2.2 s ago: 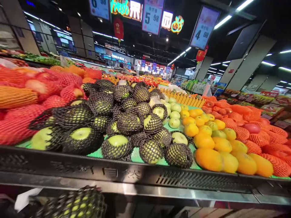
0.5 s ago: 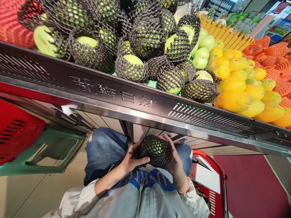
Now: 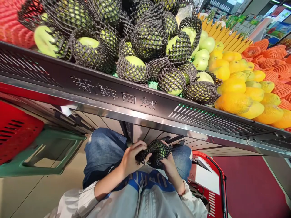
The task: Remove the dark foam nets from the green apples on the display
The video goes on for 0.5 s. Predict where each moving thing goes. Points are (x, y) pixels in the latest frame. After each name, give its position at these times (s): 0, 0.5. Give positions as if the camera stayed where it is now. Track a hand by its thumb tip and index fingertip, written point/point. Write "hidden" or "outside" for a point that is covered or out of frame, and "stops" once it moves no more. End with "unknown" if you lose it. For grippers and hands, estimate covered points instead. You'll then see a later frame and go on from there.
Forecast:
green apple: (159, 153) (156, 164)
dark foam net: (155, 154) (154, 165)
left hand: (151, 155)/(149, 152) (146, 174)/(156, 152)
right hand: (157, 154)/(160, 142) (161, 159)/(155, 153)

